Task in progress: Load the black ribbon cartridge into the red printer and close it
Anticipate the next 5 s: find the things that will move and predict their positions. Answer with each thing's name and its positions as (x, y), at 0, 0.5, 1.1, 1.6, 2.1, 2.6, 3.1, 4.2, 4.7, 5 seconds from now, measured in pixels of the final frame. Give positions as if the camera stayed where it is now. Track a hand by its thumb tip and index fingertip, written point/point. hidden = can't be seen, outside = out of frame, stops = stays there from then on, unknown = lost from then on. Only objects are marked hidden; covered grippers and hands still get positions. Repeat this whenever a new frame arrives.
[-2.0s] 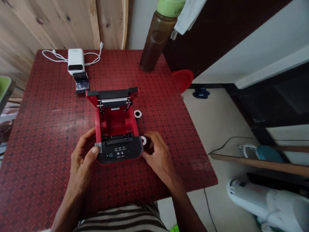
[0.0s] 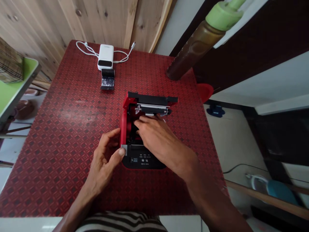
black ribbon roll with white core: (136, 130) (137, 130) (143, 134) hidden hidden hidden hidden (140, 125) stops
left hand: (125, 145)/(122, 130) (125, 145)/(122, 131) (128, 102)/(129, 91) (133, 133)/(120, 114) (133, 134)/(126, 118) (125, 142)/(122, 124) (126, 142)/(122, 124) (123, 143)/(122, 125) (111, 139)/(120, 128) (110, 138)/(120, 130)
right hand: (140, 128)/(133, 131) (147, 138)/(134, 140) (156, 145)/(144, 148) (156, 157)/(145, 153) (151, 150)/(142, 151) (161, 167)/(175, 149) (146, 163)/(156, 147) (163, 168)/(172, 145) (150, 124)/(155, 120) (157, 122)/(152, 123)

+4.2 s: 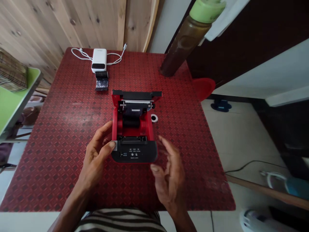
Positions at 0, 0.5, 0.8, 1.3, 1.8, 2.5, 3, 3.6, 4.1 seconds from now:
black ribbon roll with white core: (131, 121) (131, 121) (131, 121) (128, 127) (130, 126) (160, 151) stops
black ribbon roll with white core: (154, 119) (154, 119) (154, 119) (154, 119) (154, 119) (154, 119) (154, 119) (157, 120) (191, 144)
left hand: (113, 139)/(113, 123) (101, 136)/(112, 126) (100, 135)/(113, 127) (100, 136)/(112, 128) (103, 136)/(112, 129) (105, 135)/(112, 128) (106, 136)/(112, 128) (107, 135)/(112, 128) (108, 134)/(113, 128)
right hand: (152, 161)/(161, 139) (137, 119)/(142, 115) (142, 117)/(140, 118) (134, 128)/(130, 126) (135, 128)/(132, 127) (154, 153)/(153, 150) (156, 162)/(157, 148) (150, 122)/(151, 118) (174, 157)/(170, 141)

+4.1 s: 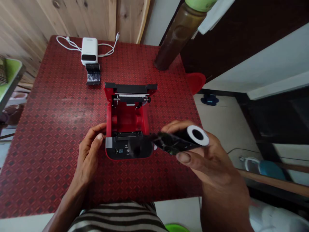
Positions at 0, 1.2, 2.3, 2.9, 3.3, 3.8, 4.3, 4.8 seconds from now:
black ribbon roll with white core: (188, 138) (125, 123) (126, 124) hidden hidden hidden hidden hidden
left hand: (102, 132)/(108, 125) (106, 131)/(108, 126) (100, 88)/(109, 85) (117, 127)/(109, 111) (116, 129)/(111, 113) (111, 137)/(108, 120) (111, 136)/(108, 121) (112, 135)/(108, 123)
right hand: (171, 152)/(166, 136) (130, 120)/(124, 121) (138, 140)/(128, 140) (136, 147)/(127, 146) (134, 145)/(127, 143) (145, 157)/(151, 139) (138, 157)/(162, 139) (138, 157)/(162, 139)

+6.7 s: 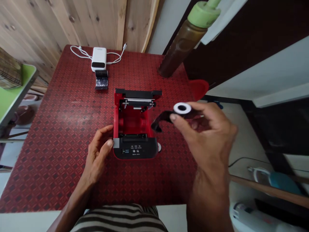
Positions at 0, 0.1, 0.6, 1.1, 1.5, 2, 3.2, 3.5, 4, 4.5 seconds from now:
black ribbon roll with white core: (159, 148) (159, 148) (159, 148) (159, 148) (162, 148) (165, 152) (130, 126) (129, 126) (131, 126) (136, 137)
black ribbon roll with white core: (182, 112) (191, 107) (154, 122) (153, 119) stops
left hand: (112, 137)/(114, 127) (113, 137)/(114, 127) (112, 137)/(114, 128) (111, 137)/(114, 128) (109, 137)/(113, 128) (113, 137)/(115, 129) (113, 136)/(115, 130) (113, 136)/(115, 130) (103, 127)/(107, 120) (120, 109)/(117, 113)
right hand: (170, 113)/(178, 107) (182, 107)/(190, 106) (150, 125)/(148, 121) (166, 140)/(162, 133) (154, 148)/(154, 143) (154, 159)/(156, 144) (135, 122)/(131, 125) (137, 123)/(129, 124) (140, 133)/(135, 143) (150, 152)/(137, 153)

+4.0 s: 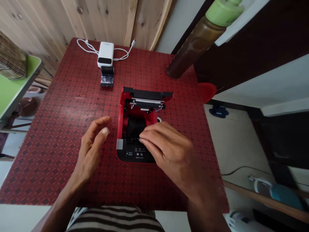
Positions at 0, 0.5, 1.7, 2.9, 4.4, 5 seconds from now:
black ribbon roll with white core: (136, 127) (141, 139) hidden (138, 127) (138, 128) (162, 149)
left hand: (106, 126)/(111, 119) (127, 108)/(122, 113) (123, 139)/(121, 120) (122, 142)/(120, 121) (116, 143)/(119, 125) (114, 141)/(117, 125)
right hand: (145, 135)/(139, 145) (155, 157)/(141, 156) (156, 162)/(162, 145) (166, 163)/(168, 146) (140, 129)/(137, 128) (159, 150)/(157, 145)

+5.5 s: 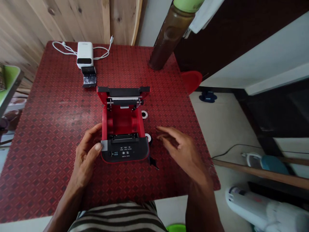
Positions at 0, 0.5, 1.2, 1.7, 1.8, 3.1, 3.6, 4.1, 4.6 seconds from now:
black ribbon roll with white core: (144, 115) (148, 115) (165, 135) (120, 124) (119, 124) (118, 125) hidden hidden hidden
left hand: (99, 140)/(102, 124) (99, 141)/(103, 124) (102, 141)/(104, 125) (102, 141)/(104, 126) (103, 141)/(104, 126) (90, 91)/(101, 86) (110, 130)/(101, 112) (111, 134)/(106, 117) (103, 141)/(102, 124)
right hand: (162, 137)/(153, 129) (143, 119)/(144, 114) (149, 146)/(157, 131) (129, 126)/(122, 126) (127, 124)/(121, 125) (134, 139)/(124, 144) (135, 148)/(126, 149) (132, 148)/(126, 144) (142, 157)/(151, 139)

